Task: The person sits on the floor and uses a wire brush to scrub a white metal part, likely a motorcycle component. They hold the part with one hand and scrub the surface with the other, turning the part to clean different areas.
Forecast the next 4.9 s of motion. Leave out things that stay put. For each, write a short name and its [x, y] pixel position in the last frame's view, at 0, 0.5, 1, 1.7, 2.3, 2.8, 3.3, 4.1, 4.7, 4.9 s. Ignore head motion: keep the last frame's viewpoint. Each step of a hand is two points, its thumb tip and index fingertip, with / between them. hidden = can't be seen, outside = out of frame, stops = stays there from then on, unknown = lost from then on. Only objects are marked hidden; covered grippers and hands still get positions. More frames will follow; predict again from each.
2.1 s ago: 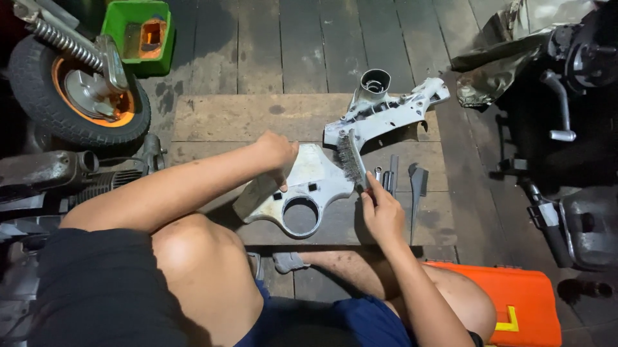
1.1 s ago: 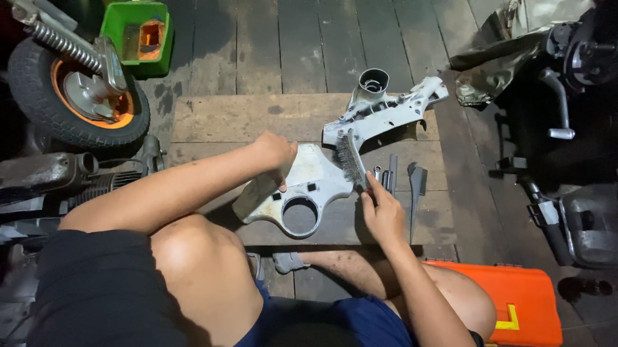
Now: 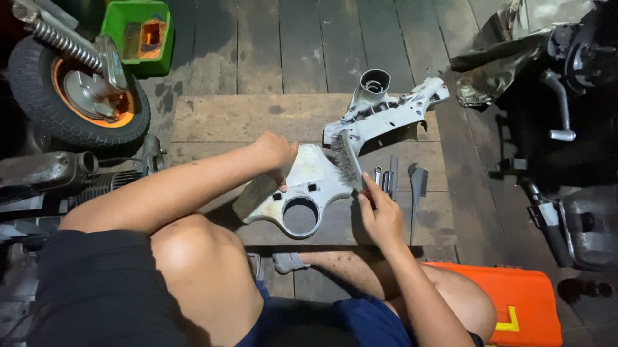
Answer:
wire brush with red handle: [355, 171] [355, 171] [352, 173] [351, 172] [358, 171] [356, 171] [352, 171] [355, 172] [356, 171] [343, 176]

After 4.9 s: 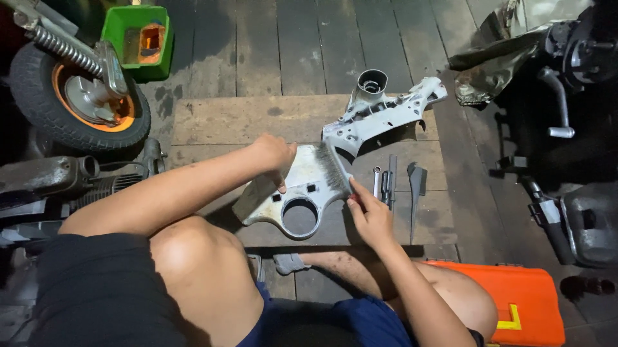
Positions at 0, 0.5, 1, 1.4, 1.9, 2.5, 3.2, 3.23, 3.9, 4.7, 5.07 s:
wire brush with red handle: [343, 176] [345, 176] [350, 172] [347, 173] [347, 173] [354, 170] [343, 175] [346, 174] [353, 173] [356, 174] [339, 180]

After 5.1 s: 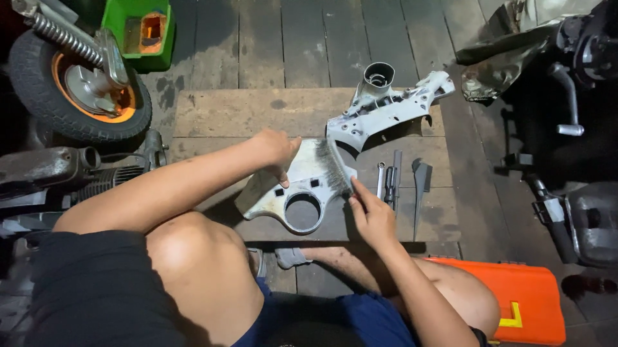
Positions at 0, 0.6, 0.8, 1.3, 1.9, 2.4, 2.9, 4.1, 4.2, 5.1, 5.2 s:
wire brush with red handle: [343, 176] [363, 168] [349, 172] [350, 172] [355, 168] [360, 167] [364, 165] [309, 153] [302, 151] [278, 157] [278, 153]
white metal cover with round hole: [303, 179] [304, 179] [306, 179] [308, 176] [308, 178] [308, 177] [310, 175] [294, 175] [303, 174] [323, 182] [322, 182]
left hand: [286, 185]/[296, 141] [287, 185]/[295, 142] [290, 185]/[294, 143] [293, 183]/[294, 141] [292, 182]/[293, 142] [291, 182]/[294, 142] [292, 182]/[292, 145] [315, 159]/[301, 175] [307, 161]/[293, 175] [282, 156]/[282, 168] [283, 155]/[285, 165]
right hand: [353, 200]/[352, 179] [367, 194]/[368, 173] [359, 197]/[358, 175] [361, 194]/[361, 174] [361, 192]/[363, 172] [365, 192]/[366, 172] [370, 190]/[372, 168] [309, 188]/[313, 170] [297, 191]/[303, 170] [308, 154]/[327, 152] [313, 152]/[334, 154]

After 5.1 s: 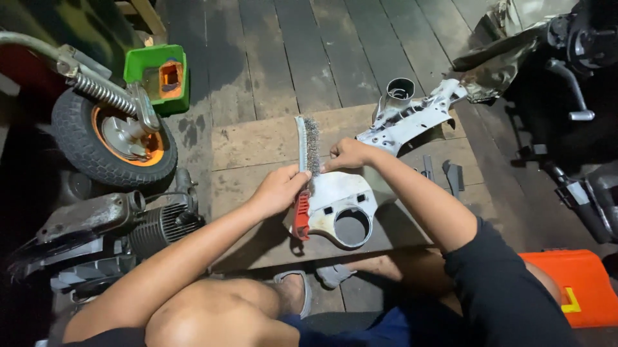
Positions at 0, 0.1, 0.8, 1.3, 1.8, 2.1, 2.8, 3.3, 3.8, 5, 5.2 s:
wire brush with red handle: [304, 175] [304, 173] [310, 169] [317, 166] [310, 163] [332, 166] [324, 139] [341, 143] [343, 142] [316, 159] [310, 154]
white metal cover with round hole: [342, 195] [342, 194] [345, 196] [334, 197] [333, 179] [337, 184] [331, 192] stops
left hand: [308, 174]/[308, 185] [310, 173]/[310, 182] [313, 170]/[306, 181] [317, 166]/[310, 179] [313, 163]/[306, 172] [331, 162]/[320, 169] [325, 139]/[317, 149] [346, 151]/[335, 157] [344, 148]/[333, 157] [316, 159]/[304, 162] [313, 155]/[302, 157]
right hand: [325, 170]/[341, 166] [330, 167]/[349, 166] [367, 170]/[375, 182] [357, 175]/[360, 182] [364, 168]/[366, 166] [369, 191]/[371, 184] [364, 201]/[363, 199] [365, 201]/[364, 200] [366, 200]/[365, 199] [357, 196]/[357, 195] [357, 195]/[357, 195]

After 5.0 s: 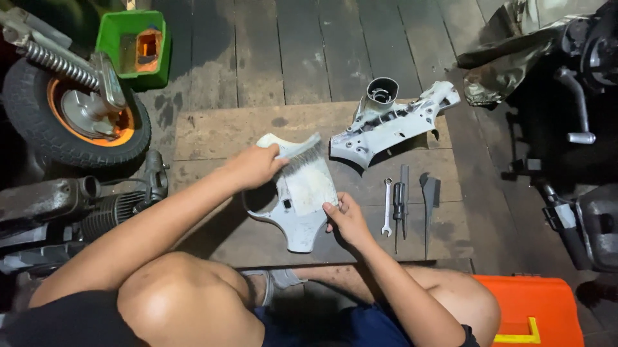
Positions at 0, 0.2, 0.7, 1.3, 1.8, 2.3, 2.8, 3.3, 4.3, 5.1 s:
wire brush with red handle: [283, 159] [276, 153] [279, 156] [285, 165] [280, 156] [289, 168] [291, 176] [287, 171] [291, 171] [296, 170]
left hand: [282, 160]/[272, 161] [278, 155]/[268, 156] [278, 159]/[271, 166] [282, 166]/[275, 172] [280, 158]/[270, 166] [285, 166]/[275, 175] [286, 173]/[278, 180] [281, 168]/[274, 175] [286, 170]/[279, 178] [295, 167]/[281, 175]
right hand: [325, 202]/[327, 201] [325, 202]/[328, 201] [325, 202]/[327, 200] [326, 203]/[327, 202] [327, 203]/[328, 201] [327, 203]/[328, 200] [327, 201]/[328, 198] [326, 201]/[327, 198] [337, 194]/[339, 193] [337, 193]/[338, 192]

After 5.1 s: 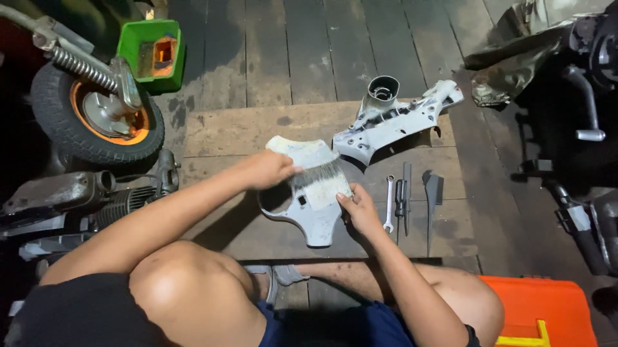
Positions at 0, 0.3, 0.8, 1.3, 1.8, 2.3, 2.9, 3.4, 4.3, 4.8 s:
wire brush with red handle: [298, 171] [290, 156] [287, 157] [288, 159] [285, 155] [285, 156] [282, 158] [288, 154] [294, 154] [289, 159]
left hand: [297, 168]/[284, 176] [291, 159]/[278, 168] [286, 159]/[277, 168] [286, 158]/[279, 167] [287, 153]/[278, 164] [284, 154]/[277, 164] [281, 155]/[274, 164] [288, 153]/[279, 161] [293, 155]/[285, 160] [289, 160]/[279, 166]

